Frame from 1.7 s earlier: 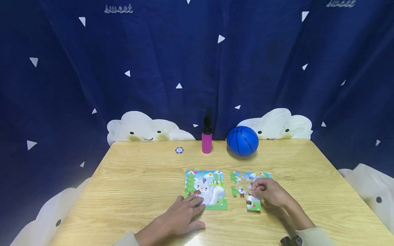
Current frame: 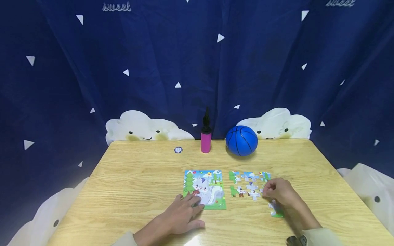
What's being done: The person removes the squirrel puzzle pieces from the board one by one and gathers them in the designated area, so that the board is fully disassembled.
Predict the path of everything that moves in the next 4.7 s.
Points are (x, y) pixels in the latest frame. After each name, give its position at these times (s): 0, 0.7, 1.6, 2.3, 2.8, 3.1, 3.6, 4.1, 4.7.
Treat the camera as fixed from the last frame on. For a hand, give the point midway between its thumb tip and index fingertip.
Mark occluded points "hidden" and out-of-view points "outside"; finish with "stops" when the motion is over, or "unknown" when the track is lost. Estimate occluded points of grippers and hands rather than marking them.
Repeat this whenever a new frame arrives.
puzzle piece with white squirrel body: (206, 202) (206, 202) (204, 201) (211, 199) (231, 200) (241, 203) (254, 207) (258, 209) (259, 208)
left hand: (207, 213) (198, 213) (196, 216) stops
right hand: (267, 193) (224, 193) (210, 195) (219, 192) (237, 193) (247, 196) (260, 200) (263, 202) (254, 193)

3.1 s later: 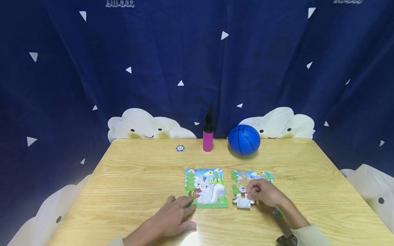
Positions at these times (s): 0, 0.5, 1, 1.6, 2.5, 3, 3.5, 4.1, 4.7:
puzzle piece with white squirrel body: (243, 202) (257, 206) (261, 208) stops
puzzle corner piece with tree trunk and acorn: (191, 195) (191, 195) (191, 195) (191, 195) (191, 195) (191, 198) (193, 196) (217, 199) (239, 206)
right hand: (249, 195) (262, 199) (265, 202) (256, 192) (204, 190) (196, 192) (199, 188) (221, 191) (241, 196)

